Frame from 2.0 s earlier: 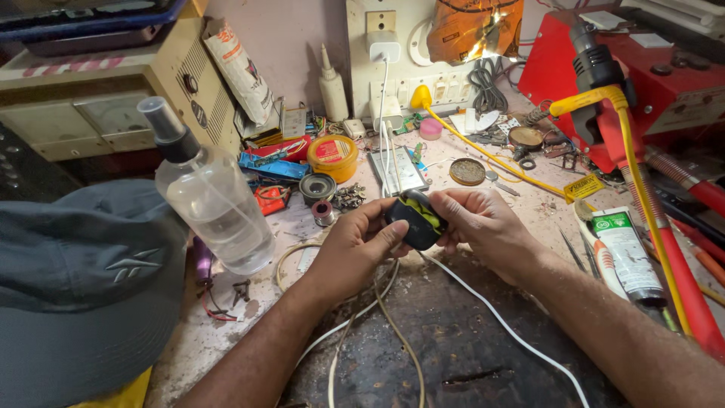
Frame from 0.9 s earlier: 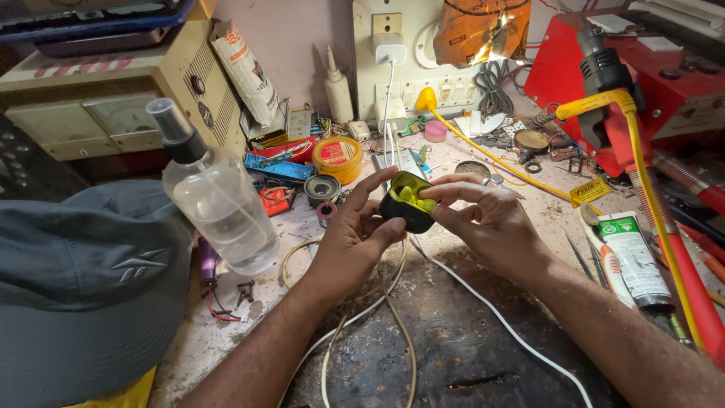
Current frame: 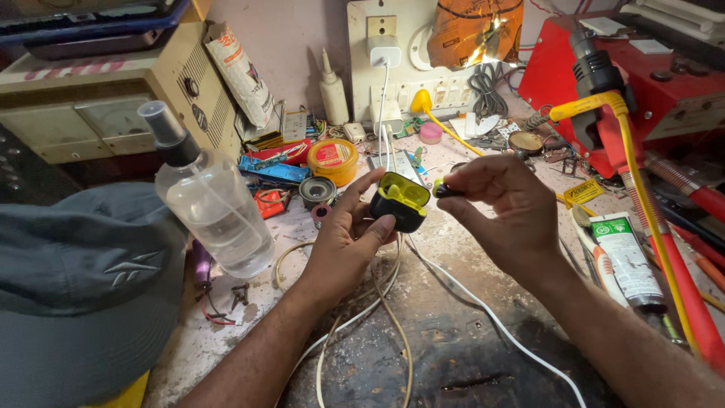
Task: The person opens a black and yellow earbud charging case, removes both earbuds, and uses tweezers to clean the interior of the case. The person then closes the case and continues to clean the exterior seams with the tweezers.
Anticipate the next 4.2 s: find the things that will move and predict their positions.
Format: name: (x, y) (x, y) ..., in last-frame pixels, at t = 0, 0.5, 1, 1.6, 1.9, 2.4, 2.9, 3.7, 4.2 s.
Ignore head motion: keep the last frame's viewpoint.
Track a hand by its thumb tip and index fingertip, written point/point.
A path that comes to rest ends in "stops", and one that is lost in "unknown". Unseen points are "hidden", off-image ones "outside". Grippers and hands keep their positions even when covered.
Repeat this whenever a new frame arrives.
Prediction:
black and yellow earbud charging case: (400, 203) (404, 203) (404, 203) (406, 201) (406, 202) (401, 199) (403, 203) (426, 223) (413, 218)
black and yellow earbud: (445, 189) (465, 184) (463, 182) (464, 179) (464, 180) (450, 201) (453, 237) stops
black and yellow earbud: (393, 192) (397, 192) (398, 191) (399, 190) (400, 190) (394, 188) (399, 193) (448, 190) (474, 275)
left hand: (392, 220)/(382, 173) (395, 220)/(385, 173) (394, 220)/(386, 171) (395, 220)/(387, 171) (396, 219)/(388, 170) (392, 218)/(382, 168) (396, 222)/(387, 172) (413, 240)/(402, 178) (406, 230)/(399, 186)
right hand: (446, 204)/(464, 173) (453, 195)/(485, 168) (452, 193)/(481, 166) (452, 193)/(478, 165) (453, 192)/(478, 165) (441, 206)/(449, 180) (443, 221)/(445, 205) (460, 183)/(448, 178) (459, 193)/(452, 183)

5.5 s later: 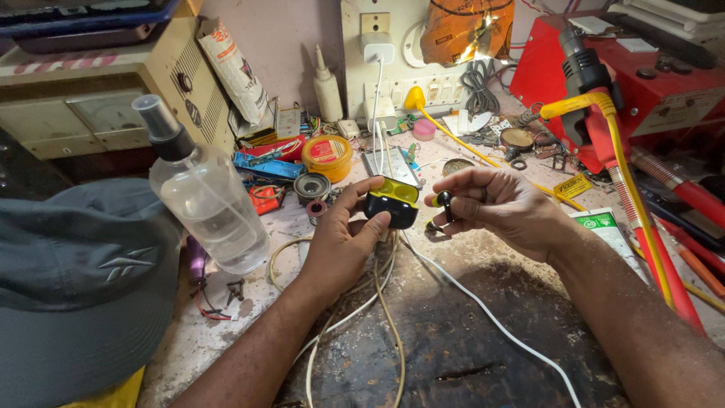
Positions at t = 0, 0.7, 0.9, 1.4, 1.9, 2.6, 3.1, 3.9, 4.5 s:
black and yellow earbud charging case: (392, 204) (392, 202) (393, 202) (396, 206) (397, 205) (410, 211) (418, 208) (399, 203) (387, 185)
black and yellow earbud: (442, 203) (445, 198) (446, 198) (445, 194) (447, 193) (440, 192) (439, 193) (461, 209) (459, 202)
white charging cable: (343, 321) (343, 322) (343, 322) (343, 324) (343, 324) (343, 325) (351, 320) (351, 318) (356, 311)
left hand: (385, 219)/(381, 182) (386, 219)/(375, 179) (388, 218)/(374, 180) (390, 224)/(370, 179) (393, 226)/(376, 181) (405, 240)/(391, 183) (415, 241)/(401, 182) (396, 221)/(379, 173) (390, 202)/(361, 158)
right hand: (458, 203)/(437, 190) (457, 198)/(442, 186) (458, 198)/(442, 185) (459, 196)/(444, 182) (460, 194)/(445, 180) (453, 196)/(447, 180) (450, 200)/(449, 179) (462, 213)/(451, 207) (438, 214)/(428, 200)

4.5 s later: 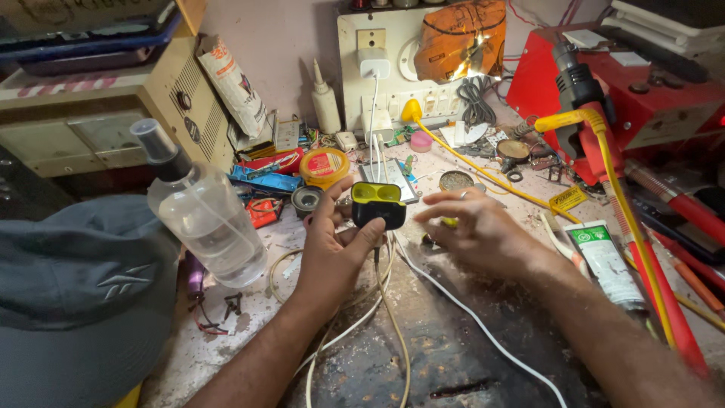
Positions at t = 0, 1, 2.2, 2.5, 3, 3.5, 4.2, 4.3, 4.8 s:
black and yellow earbud charging case: (377, 206) (410, 223) (417, 211) (428, 218) (434, 208) (415, 221) (404, 213) (396, 216) (360, 213)
white charging cable: (346, 332) (344, 337) (358, 324) (358, 329) (353, 325) (350, 329) (345, 336) stops
left hand: (379, 224)/(351, 179) (407, 257)/(394, 189) (410, 236)/(399, 190) (416, 249)/(407, 245) (369, 223)/(370, 208) (425, 261)/(397, 183) (404, 247)/(389, 186) (400, 243)/(385, 186) (382, 228)/(346, 200)
right hand: (428, 234)/(419, 220) (440, 206)/(418, 195) (449, 196)/(419, 182) (433, 249)/(414, 182) (437, 232)/(424, 180) (423, 265)/(408, 191) (439, 244)/(409, 177) (431, 230)/(412, 180) (520, 146)/(508, 133)

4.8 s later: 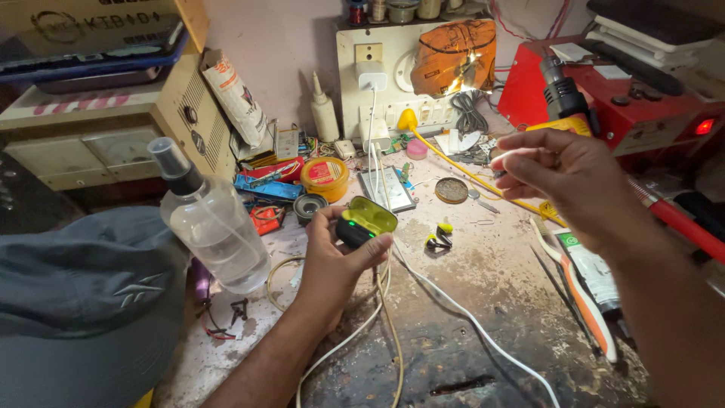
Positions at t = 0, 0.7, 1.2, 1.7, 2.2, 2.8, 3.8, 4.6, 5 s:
black and yellow earbud charging case: (365, 223) (376, 239) (384, 242) (392, 251) (400, 259) (404, 262) (413, 263) (425, 270) (417, 253)
metal tweezers: (570, 304) (570, 304) (570, 304) (519, 283) (543, 274) (508, 212) (510, 269) (535, 247) (545, 230)
left hand: (385, 237)/(351, 211) (402, 253)/(382, 217) (408, 257)/(395, 226) (418, 274)/(404, 238) (425, 287)/(404, 241) (436, 290)/(404, 236) (443, 283)/(419, 250) (457, 301)/(420, 251) (444, 279)/(415, 223)
right hand: (512, 161)/(501, 148) (527, 308)/(529, 284) (540, 339)/(554, 307) (559, 322)/(557, 295) (528, 272)/(531, 259) (481, 222)/(492, 206) (461, 262)/(488, 244) (480, 256)/(508, 234) (502, 249)/(522, 216)

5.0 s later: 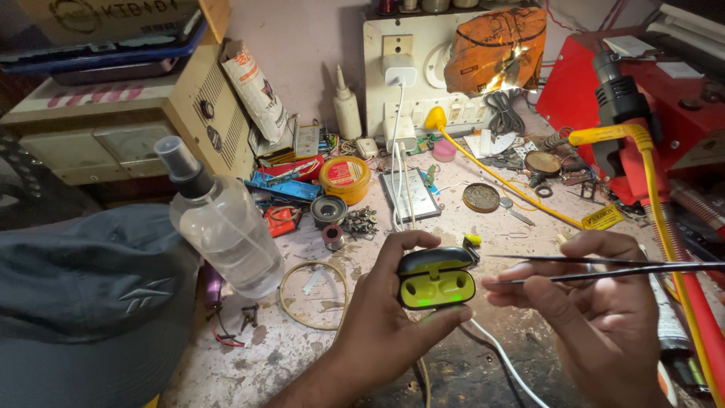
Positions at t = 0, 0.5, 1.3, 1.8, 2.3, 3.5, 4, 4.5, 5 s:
black and yellow earbud charging case: (436, 280) (432, 279) (431, 282) (428, 281) (450, 314) (448, 326) (452, 324) (445, 322) (443, 326)
metal tweezers: (600, 270) (590, 288) (587, 309) (589, 318) (543, 313) (586, 300) (585, 311) (586, 285) (590, 287)
left hand: (467, 315)/(436, 244) (461, 310)/(426, 235) (465, 318)/(415, 230) (470, 317)/(403, 236) (487, 369)/(430, 254) (426, 279)/(463, 288) stops
right hand: (541, 284)/(567, 245) (515, 303)/(547, 274) (505, 317)/(538, 296) (503, 319)/(537, 299) (486, 312)/(502, 287) (513, 303)/(550, 273) (509, 305)/(550, 284) (510, 293)/(536, 270) (514, 299)/(540, 270)

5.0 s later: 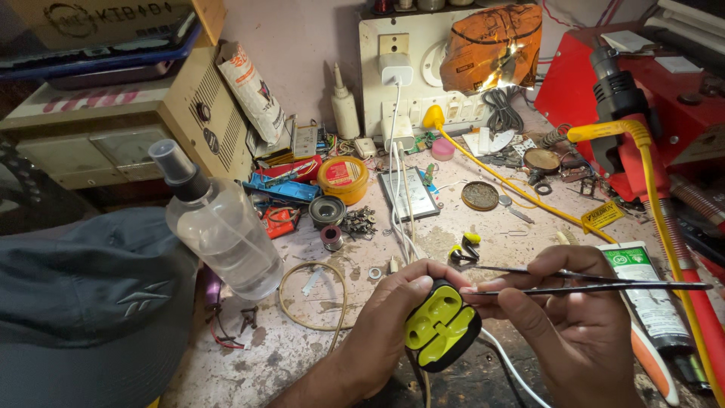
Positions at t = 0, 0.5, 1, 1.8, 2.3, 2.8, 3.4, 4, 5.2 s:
black and yellow earbud charging case: (441, 325) (439, 286) (461, 296) (462, 294) (461, 295) (462, 296) (443, 298) (443, 305) (459, 302)
metal tweezers: (587, 284) (591, 287) (593, 291) (573, 315) (596, 315) (600, 284) (570, 272) (595, 262) (546, 313)
black outer lid cover: hidden hidden hidden hidden hidden hidden (462, 278) (493, 259) (527, 249)
left hand: (427, 279)/(461, 284) (414, 261)/(431, 250) (473, 320)/(442, 278) (479, 329)/(462, 254) (476, 325)/(461, 252) (475, 327)/(468, 250) (440, 312)/(448, 252) (454, 311)/(450, 252) (458, 324)/(447, 287)
right hand: (512, 297)/(537, 267) (515, 287)/(544, 257) (514, 280)/(545, 255) (504, 292)/(531, 283) (510, 293)/(536, 282) (522, 284)/(550, 270) (508, 296)/(520, 274) (520, 273)/(553, 248) (483, 330)/(514, 303)

